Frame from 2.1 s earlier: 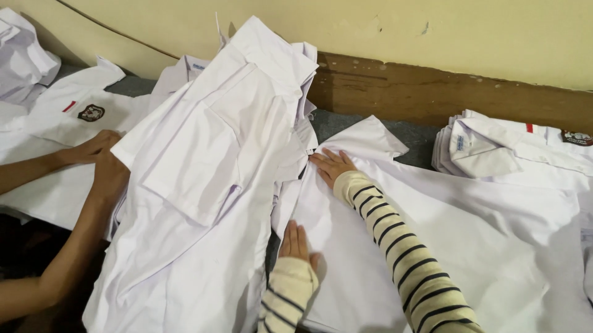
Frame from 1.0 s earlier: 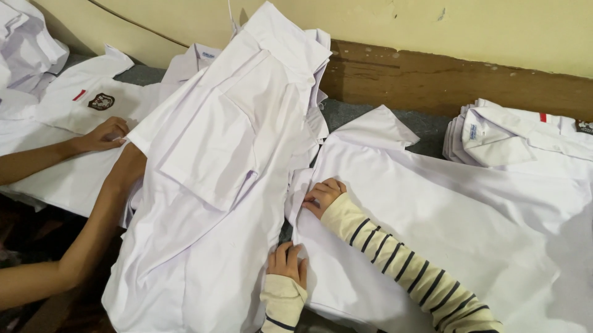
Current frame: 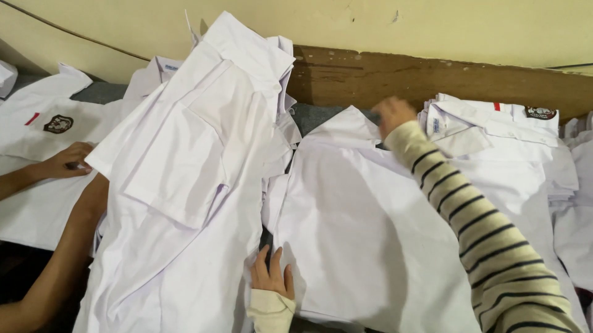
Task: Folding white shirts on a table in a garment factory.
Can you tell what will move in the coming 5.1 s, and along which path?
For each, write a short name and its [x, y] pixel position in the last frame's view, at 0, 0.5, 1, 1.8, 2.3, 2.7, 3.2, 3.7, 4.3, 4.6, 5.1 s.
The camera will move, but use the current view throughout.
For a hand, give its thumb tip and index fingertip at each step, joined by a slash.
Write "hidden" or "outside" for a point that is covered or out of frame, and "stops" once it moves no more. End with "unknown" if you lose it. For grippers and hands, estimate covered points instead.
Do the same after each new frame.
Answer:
left hand: [286, 264]/[279, 250] [308, 268]/[304, 252] [306, 267]/[304, 252] [313, 237]/[309, 220] [319, 232]/[302, 207] [307, 206]/[296, 198] [288, 174]/[283, 173] [288, 169]/[283, 172] [287, 171]/[287, 169] [286, 174]/[288, 171] [301, 176]/[296, 162]
right hand: [385, 122]/[373, 112] [320, 190]/[318, 183] [335, 156]/[335, 158] [303, 209]/[292, 190] [300, 193]/[288, 180] [303, 179]/[296, 166] [304, 182]/[294, 171] [306, 172]/[302, 155] [304, 170]/[298, 150] [306, 173]/[296, 159] [302, 168]/[298, 151]

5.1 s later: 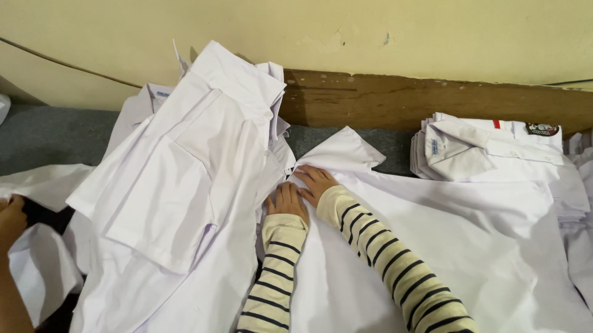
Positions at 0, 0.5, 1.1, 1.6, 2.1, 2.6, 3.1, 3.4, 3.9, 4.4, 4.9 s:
white short-sleeved shirt: [419, 257] [426, 260] [427, 259] [429, 259] [429, 264] [431, 264] [429, 274] [420, 264] [420, 264] [426, 261] [428, 261]
left hand: [298, 201]/[292, 186] [300, 264]/[285, 241] [277, 319]/[263, 315] [270, 329]/outside [101, 262]/[90, 253] [102, 261]/[95, 255] [150, 263]/[157, 239] [306, 270]/[291, 248] [307, 273]/[291, 249] [290, 203]/[281, 201] [283, 192]/[279, 197]
right hand: [299, 191]/[294, 174] [299, 190]/[296, 171] [299, 190]/[296, 171] [299, 190]/[296, 172] [302, 192]/[295, 177] [277, 235]/[270, 215] [296, 202]/[285, 193] [299, 235]/[289, 222] [300, 197]/[296, 179] stops

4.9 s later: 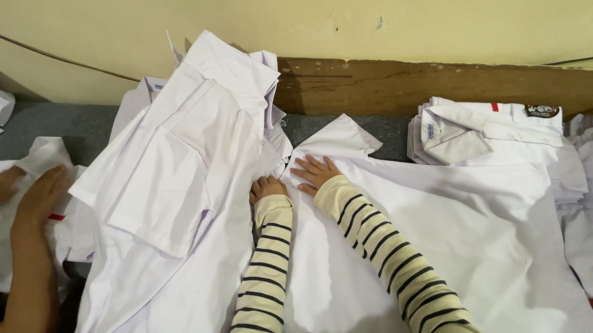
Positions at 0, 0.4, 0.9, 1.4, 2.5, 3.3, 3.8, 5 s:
white short-sleeved shirt: [417, 245] [418, 257] [418, 257] [418, 257] [418, 257] [400, 256] [396, 253] [415, 263]
left hand: [278, 182]/[274, 187] [315, 210]/[310, 191] [309, 250]/[288, 226] [323, 209]/[315, 186] [322, 255]/[308, 224] [320, 258]/[306, 228] [319, 258]/[306, 229] [313, 278]/[302, 249]
right hand: [299, 187]/[292, 171] [298, 185]/[290, 169] [306, 169]/[297, 158] [363, 212]/[359, 189] [508, 289]/[539, 266] [575, 308]/[578, 301] [557, 323]/[549, 307] [394, 316]/[412, 282]

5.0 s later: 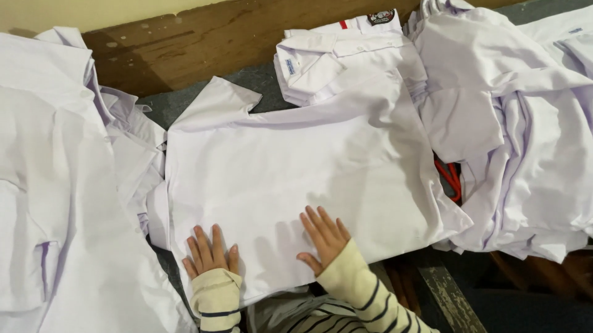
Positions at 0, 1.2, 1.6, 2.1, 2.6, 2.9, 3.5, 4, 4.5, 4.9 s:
left hand: [234, 249]/[214, 228] [237, 250]/[216, 228] [238, 251]/[216, 228] [237, 252]/[216, 228] [237, 254]/[215, 230] [235, 255]/[214, 231] [233, 293]/[211, 275] [200, 304]/[182, 292] [260, 261]/[243, 237] [291, 320]/[299, 305]
right hand: [307, 248]/[313, 213] [331, 294]/[338, 265] [375, 292]/[406, 263] [379, 272]/[406, 243] [375, 281]/[399, 248] [393, 275]/[417, 250] [348, 236]/[357, 207] [353, 236]/[366, 205] [323, 210]/[322, 178] [316, 208]/[315, 184]

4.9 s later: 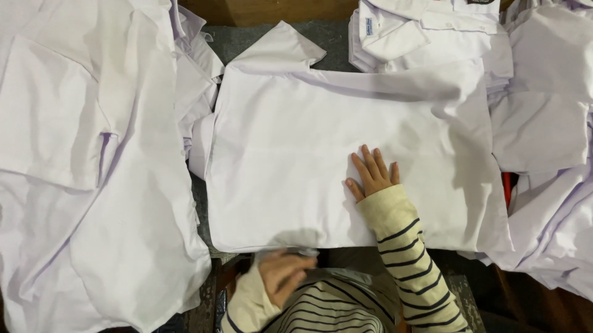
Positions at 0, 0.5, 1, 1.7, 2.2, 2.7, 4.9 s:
white short-sleeved shirt: [347, 159] [347, 159] [347, 159] [347, 159] [359, 154] [354, 152] [354, 152]
left hand: [305, 273]/[313, 264] [235, 204]/[226, 184] [271, 138]/[261, 119] [306, 102]/[311, 89] [306, 89]/[311, 79] [323, 117]/[323, 104] unknown
right hand: [350, 180]/[354, 156] [389, 156]/[410, 134] [400, 132]/[406, 109] [457, 83]/[459, 59] [460, 74]/[472, 64] [404, 122]/[410, 107] [523, 215]/[541, 199]

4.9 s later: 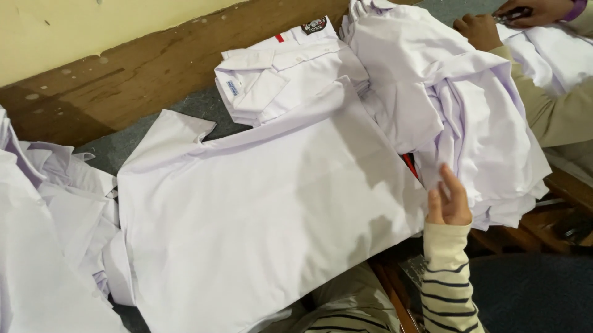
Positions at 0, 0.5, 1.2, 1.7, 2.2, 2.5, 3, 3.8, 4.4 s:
white short-sleeved shirt: [264, 208] [264, 208] [270, 216] [272, 212] [270, 212] [268, 214] [263, 214] [267, 201] [266, 190]
right hand: [431, 191]/[436, 171] [368, 234]/[332, 227] [449, 205]/[453, 194] [438, 205]/[446, 212] [456, 217]/[445, 204] [459, 216]/[447, 204] [451, 195]/[445, 197] [407, 164]/[417, 168] [399, 146]/[408, 151]

